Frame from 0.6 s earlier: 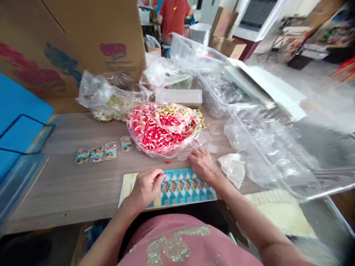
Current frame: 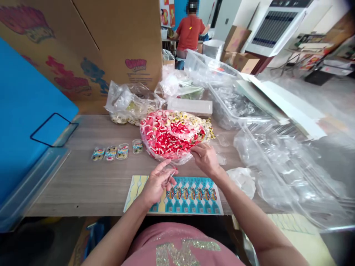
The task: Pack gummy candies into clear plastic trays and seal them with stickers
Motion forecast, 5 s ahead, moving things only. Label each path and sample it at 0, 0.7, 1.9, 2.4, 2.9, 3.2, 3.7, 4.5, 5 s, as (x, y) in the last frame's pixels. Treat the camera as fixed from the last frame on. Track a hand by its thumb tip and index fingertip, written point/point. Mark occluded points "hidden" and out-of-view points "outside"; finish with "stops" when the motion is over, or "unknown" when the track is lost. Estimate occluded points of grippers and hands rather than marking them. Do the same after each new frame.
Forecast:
clear plastic candy tray: (170, 176) (169, 171) (181, 179) (178, 178) (180, 175) (179, 174) (171, 177) (175, 184) (171, 184)
red and white teeth gummy: (191, 151) (172, 166) (181, 176) (178, 176) (179, 173) (179, 170) (171, 171) (176, 180) (172, 180)
yellow eyes gummy: hidden hidden hidden hidden (213, 135) (214, 135) (170, 180) (174, 188) (171, 188)
clear plastic tray lid: hidden hidden hidden hidden hidden hidden hidden (220, 174) (201, 175)
left hand: (173, 171)/(170, 159) (165, 164)/(170, 161) (178, 175)/(181, 167) (174, 170)/(179, 166) (177, 168)/(182, 166) (172, 164)/(182, 164) (168, 169)/(172, 162) (174, 176)/(178, 169) (171, 174)/(174, 169)
right hand: (191, 151)/(189, 153) (173, 162)/(170, 162) (222, 155)/(218, 151) (213, 144)/(209, 145) (215, 136)/(212, 135) (214, 136)/(211, 133) (176, 181)/(170, 178) (228, 184)/(223, 187) (206, 186)/(205, 191)

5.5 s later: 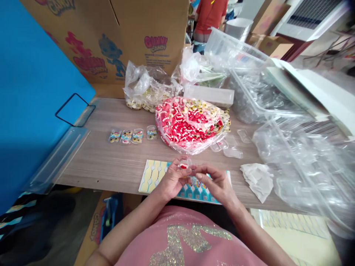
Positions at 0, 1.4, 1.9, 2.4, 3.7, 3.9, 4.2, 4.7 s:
clear plastic candy tray: (184, 169) (175, 165) (179, 170) (181, 169) (150, 167) (152, 160) stops
red and white teeth gummy: (183, 166) (173, 163) (175, 167) hidden (150, 164) (152, 158) stops
yellow eyes gummy: (184, 174) (178, 173) (182, 175) hidden (149, 174) (152, 167) (153, 167) hidden
clear plastic tray lid: (189, 169) (175, 164) (178, 169) (181, 168) (151, 165) (153, 158) stops
left hand: (192, 170)/(187, 158) (179, 163)/(176, 155) (180, 167)/(176, 161) (182, 167)/(184, 158) (151, 167)/(152, 168) (154, 161)/(153, 165) (155, 161)/(154, 163) (155, 161)/(155, 163)
right hand: (195, 174)/(194, 176) (182, 172)/(182, 155) (183, 177)/(179, 161) (184, 176)/(179, 162) (170, 166)/(169, 164) (171, 165)/(169, 164) stops

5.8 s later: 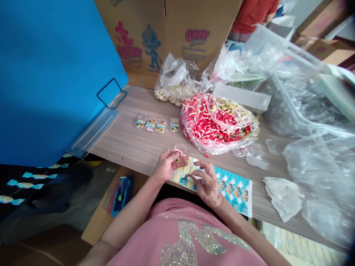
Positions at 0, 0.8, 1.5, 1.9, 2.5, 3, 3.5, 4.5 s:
clear plastic candy tray: (180, 153) (190, 159) (191, 164) (194, 161) (196, 160) (195, 164) (193, 158) (205, 153)
red and white teeth gummy: (179, 151) hidden hidden hidden hidden hidden hidden (205, 150)
yellow eyes gummy: hidden hidden hidden hidden (193, 161) (191, 163) (187, 159) (205, 159)
clear plastic tray lid: (180, 151) (190, 158) (191, 163) (194, 161) (196, 158) (195, 163) (194, 157) (205, 153)
blue candy label sticker: (192, 176) (196, 160) (195, 160) (197, 159) (200, 156) (198, 164) (194, 158) (204, 154)
left hand: (181, 154)/(179, 155) (187, 170)/(198, 161) (193, 168)/(197, 166) (193, 166)/(195, 169) (197, 163)/(192, 170) (195, 166)/(189, 171) (195, 160)/(187, 163) (205, 153)/(200, 153)
right hand: (196, 177)/(191, 177) (197, 161)/(192, 162) (198, 162)/(196, 165) (198, 162)/(204, 150) (209, 161)/(203, 158) (204, 165)/(198, 166) (196, 166)/(195, 166) (215, 154)/(211, 153)

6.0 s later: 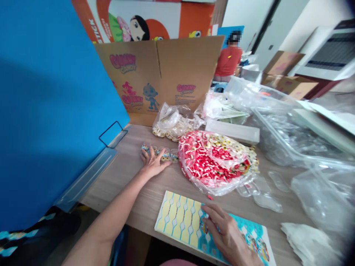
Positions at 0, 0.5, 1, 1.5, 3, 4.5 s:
clear plastic candy tray: hidden (267, 197) (262, 202) (246, 186) (224, 217) (236, 206)
left hand: (170, 161)/(162, 150) (173, 157)/(168, 146) (201, 212)/(209, 214) (211, 219)/(221, 220) (231, 212)/(230, 201) (239, 197)/(233, 195)
right hand: (207, 217)/(200, 209) (271, 214)/(264, 208) (268, 207)/(264, 210) (254, 191)/(252, 193) (225, 216)/(224, 227) (262, 169)/(256, 167)

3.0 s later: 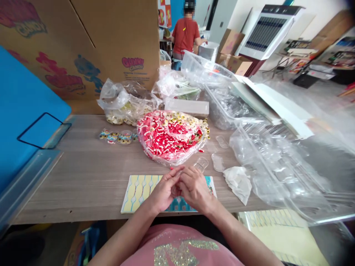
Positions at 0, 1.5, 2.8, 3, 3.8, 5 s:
clear plastic candy tray: (179, 182) (189, 170) (163, 179) (163, 184) (167, 186) (158, 178)
red and white teeth gummy: hidden (189, 166) (163, 172) (164, 178) (168, 179) (158, 173)
yellow eyes gummy: hidden (207, 134) (162, 185) (162, 191) (166, 192) (160, 183)
clear plastic tray lid: hidden hidden (205, 153) (205, 153) (205, 152) (156, 177)
left hand: (183, 175)/(185, 167) (190, 162)/(189, 162) (162, 172)/(165, 168) (166, 178)/(167, 175) (170, 179)/(169, 176) (149, 169)/(156, 166)
right hand: (179, 180)/(180, 189) (212, 136)/(208, 136) (192, 180)/(184, 177) (221, 174)/(219, 176) (211, 155)/(198, 147) (168, 181)/(165, 182)

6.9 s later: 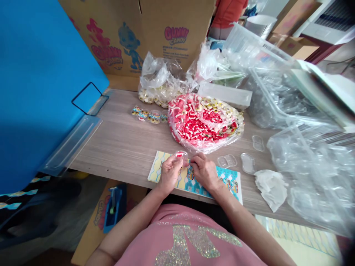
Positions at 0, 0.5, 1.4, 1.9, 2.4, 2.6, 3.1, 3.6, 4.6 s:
clear plastic candy tray: (181, 159) (182, 158) (183, 159) (194, 162) (198, 164) (194, 162) (195, 161) (194, 162) (193, 172)
red and white teeth gummy: (180, 155) (180, 155) (182, 155) (195, 159) hidden hidden hidden hidden hidden
yellow eyes gummy: hidden hidden (183, 167) (190, 164) (198, 162) (195, 159) (195, 159) (194, 160) (192, 172)
clear plastic tray lid: (181, 157) (181, 157) (184, 158) (195, 161) (199, 163) (195, 161) (195, 160) (195, 161) (193, 171)
blue candy label sticker: (191, 174) (191, 172) (192, 171) (211, 145) (222, 137) (234, 145) (198, 160) (197, 159) (195, 170)
left hand: (185, 159)/(186, 159) (185, 159)/(186, 158) (186, 161)/(185, 160) (201, 166)/(198, 165) (202, 165)/(200, 168) (199, 164)/(196, 167) (199, 162)/(197, 164) (197, 164)/(195, 168) (188, 174)/(185, 183)
right hand: (194, 161)/(189, 162) (194, 161)/(190, 164) (197, 172)/(195, 174) (208, 160)/(218, 146) (221, 153)/(234, 141) (232, 154)/(229, 156) (206, 162)/(205, 167) (204, 161)/(202, 165) (197, 171)/(193, 173)

